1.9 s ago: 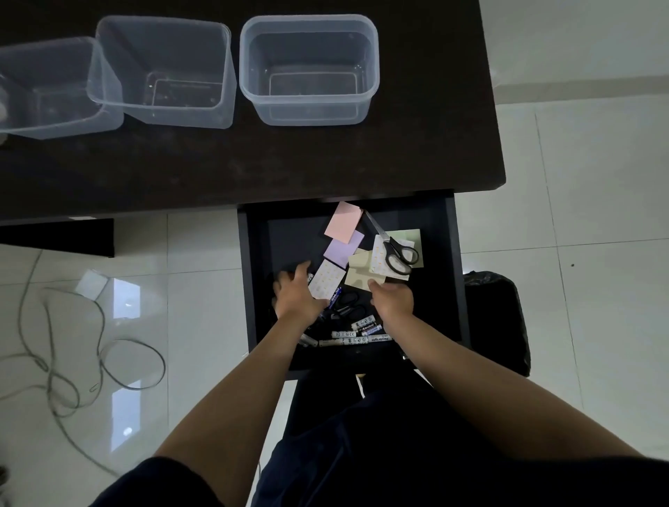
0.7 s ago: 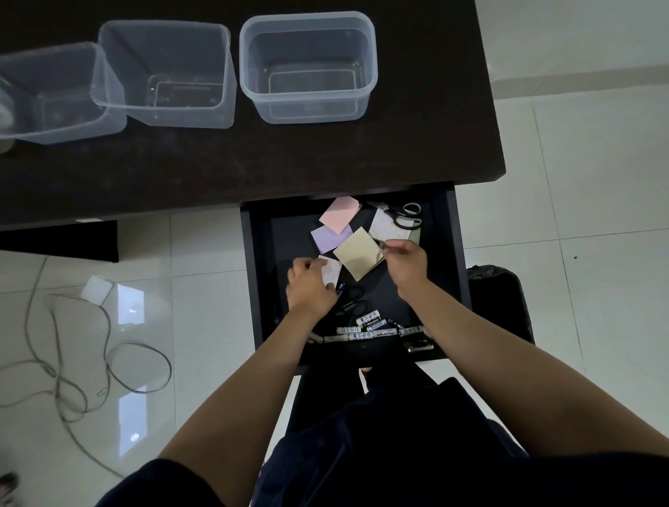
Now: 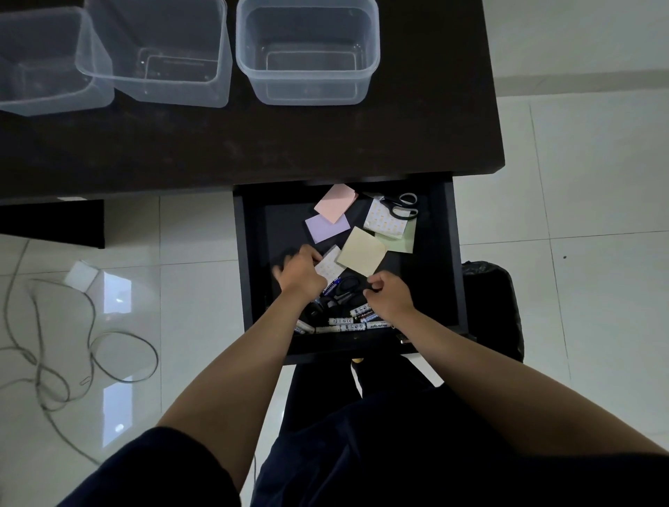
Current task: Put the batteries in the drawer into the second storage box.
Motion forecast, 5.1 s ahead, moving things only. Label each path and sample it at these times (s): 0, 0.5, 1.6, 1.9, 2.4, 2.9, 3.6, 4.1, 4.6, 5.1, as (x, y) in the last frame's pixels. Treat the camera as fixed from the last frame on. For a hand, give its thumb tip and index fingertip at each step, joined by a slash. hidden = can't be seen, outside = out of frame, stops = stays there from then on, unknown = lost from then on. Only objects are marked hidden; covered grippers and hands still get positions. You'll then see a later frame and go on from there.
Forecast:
small black-handled scissors: hidden hidden (312, 302) (309, 297) (329, 262) (335, 261) stops
black-handled scissors: (354, 285) (355, 289) (343, 290) (343, 290) (374, 250) stops
small white patterned notepad: (329, 266) (338, 234) (329, 247) stops
left hand: (316, 279)/(319, 259) (315, 236)/(328, 225) (294, 306)/(300, 301) (286, 302)/(297, 295) (306, 272)/(314, 261) (299, 278)/(294, 269) (315, 329)/(308, 309) (325, 328)/(323, 298) (333, 333)/(332, 314) (336, 333)/(333, 316)
right hand: (366, 290)/(369, 281) (370, 297)/(367, 283) (369, 295)/(351, 281) (369, 290)/(353, 279) (399, 259)/(387, 241) (393, 279)/(399, 284) (371, 320)/(372, 301) (364, 320)/(360, 291) (365, 324)/(360, 301) (364, 326)/(357, 311)

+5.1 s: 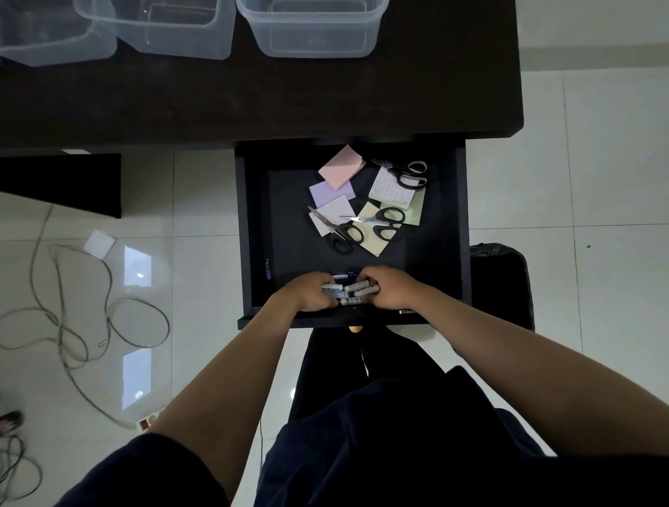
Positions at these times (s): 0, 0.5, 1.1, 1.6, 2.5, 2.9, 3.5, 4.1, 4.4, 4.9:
bunch of mostly white batteries: (350, 290) (346, 290) (344, 290) (348, 292) (343, 275) (312, 244) (90, 200) outside outside (48, 24)
tall clear plastic storage box: (160, 15) (160, 15) (160, 15) (160, 15) (160, 15) (160, 15) (160, 15) (160, 15) (160, 15) outside
left hand: (336, 303)/(334, 287) (334, 303)/(336, 292) (337, 302)/(338, 292) (337, 304)/(336, 294) (335, 284)/(329, 279) (308, 256)/(300, 254) (75, 208)/(46, 214) outside outside outside
right hand: (365, 298)/(358, 282) (354, 299)/(354, 285) (346, 305)/(348, 294) (358, 308)/(355, 297) (359, 283)/(362, 277) (329, 252)/(327, 249) (109, 215)/(111, 210) outside outside outside

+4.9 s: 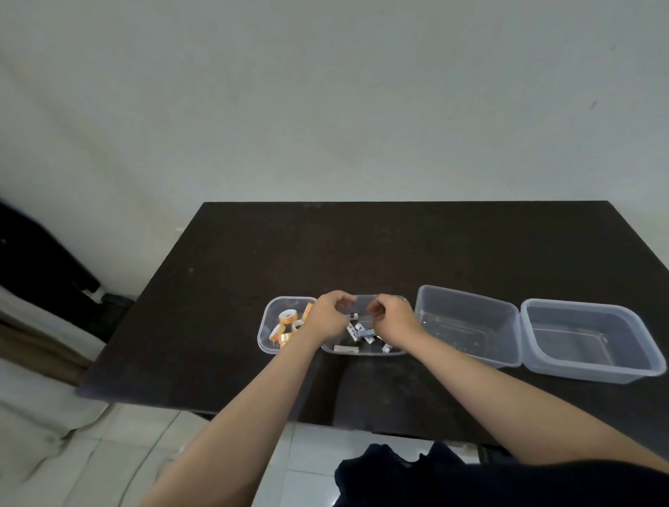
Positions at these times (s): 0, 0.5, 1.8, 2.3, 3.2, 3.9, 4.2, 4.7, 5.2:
left hand: (338, 320)/(354, 303) (342, 427)/(348, 409) outside outside outside outside outside outside outside
right hand: (382, 317)/(367, 313) (382, 411)/(374, 405) outside outside outside outside outside outside outside

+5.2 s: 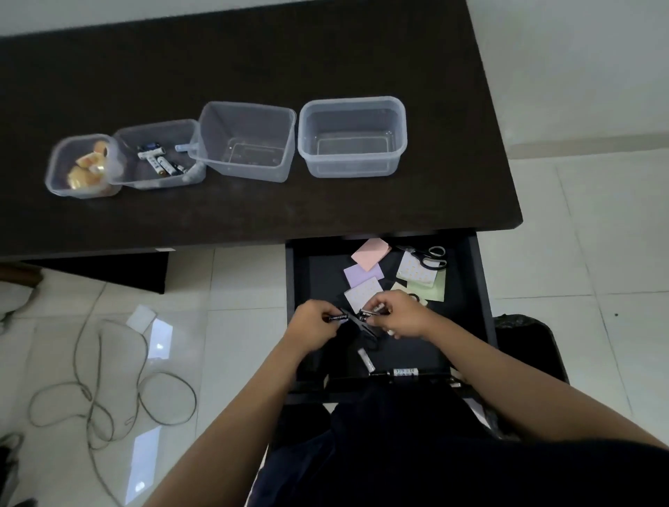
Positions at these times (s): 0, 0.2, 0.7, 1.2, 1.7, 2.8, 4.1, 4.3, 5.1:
bunch of dark and white batteries: (354, 315) (307, 271) (155, 170) (158, 162) (165, 164) stops
left hand: (342, 321)/(342, 320) (289, 279)/(295, 275) (125, 169)/(129, 159) (119, 163)/(128, 148) (148, 200)/(156, 192) (360, 362)/(368, 355) (378, 373)/(383, 368) (377, 376)/(383, 374) (373, 377)/(378, 362)
right hand: (367, 320)/(367, 314) (314, 277)/(314, 271) (141, 177)/(139, 167) (148, 157)/(141, 145) (173, 173)/(166, 161) (405, 362)/(401, 359) (406, 375)/(399, 374) (407, 374)/(400, 373) (415, 374)/(403, 378)

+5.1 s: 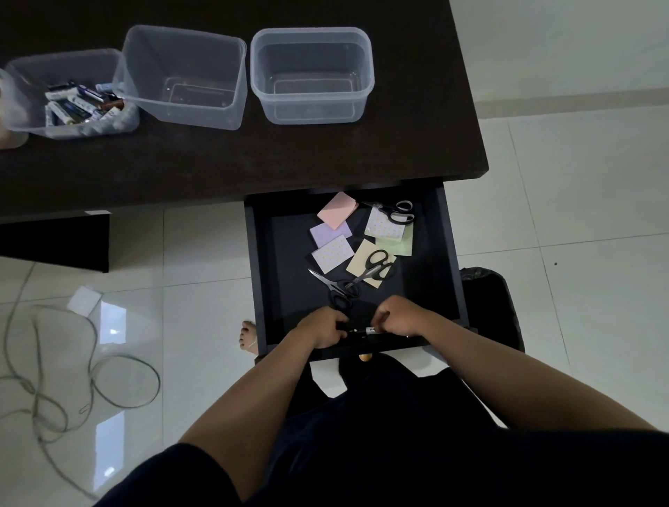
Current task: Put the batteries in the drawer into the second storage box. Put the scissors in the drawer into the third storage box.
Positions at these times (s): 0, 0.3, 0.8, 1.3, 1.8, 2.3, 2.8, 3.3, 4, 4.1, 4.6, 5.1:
small bunch of batteries: (360, 331) (361, 331) (348, 326) (224, 293) (59, 267) (12, 107) (46, 87) (17, 106) hidden hidden hidden hidden
left hand: (345, 335)/(348, 321) (339, 331)/(344, 331) (334, 330)/(336, 325) (214, 300)/(219, 290) (49, 271)/(60, 260) outside/(8, 97) (20, 95)/(50, 76) outside/(7, 145) (189, 308)/(197, 289) (214, 305)/(224, 289) (322, 292)/(330, 283) (326, 299)/(332, 273)
right hand: (385, 328)/(375, 332) (386, 327)/(374, 332) (374, 327)/(368, 327) (247, 290)/(247, 287) (84, 267)/(96, 263) (43, 109)/(40, 103) (63, 74)/(58, 73) (52, 152)/(44, 142) (245, 303)/(241, 293) (273, 303)/(270, 292) (380, 273)/(372, 265) (382, 247)/(383, 223)

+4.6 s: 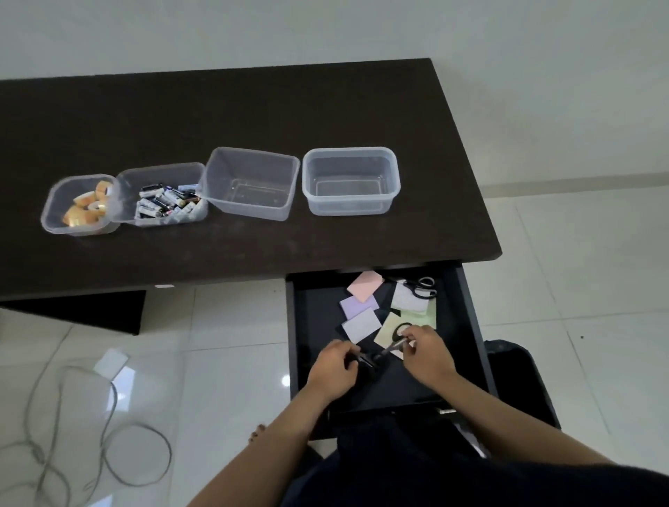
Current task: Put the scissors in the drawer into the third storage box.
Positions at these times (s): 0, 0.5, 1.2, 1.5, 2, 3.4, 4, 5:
large black-handled scissors: (416, 286) (420, 287) (403, 313) (404, 317) (405, 324) (399, 347) (277, 330) (256, 170)
small black-handled scissors: (361, 359) (359, 360) (353, 367) (345, 375) (351, 374) (349, 363) (218, 355) (206, 174)
black-handled scissors: (397, 342) (397, 342) (397, 342) (397, 342) (397, 342) (395, 358) (271, 338) (252, 181)
left hand: (354, 363)/(360, 354) (356, 370)/(360, 344) (350, 374)/(354, 359) (349, 381)/(343, 369) (345, 376)/(347, 372) (343, 373)/(339, 367) (200, 375)/(192, 369) (188, 179)/(179, 168)
right hand: (407, 346)/(400, 337) (408, 320)/(408, 297) (413, 337)/(412, 302) (413, 337)/(416, 318) (417, 342)/(416, 329) (399, 368)/(408, 346) (270, 353)/(278, 336) (244, 184)/(254, 175)

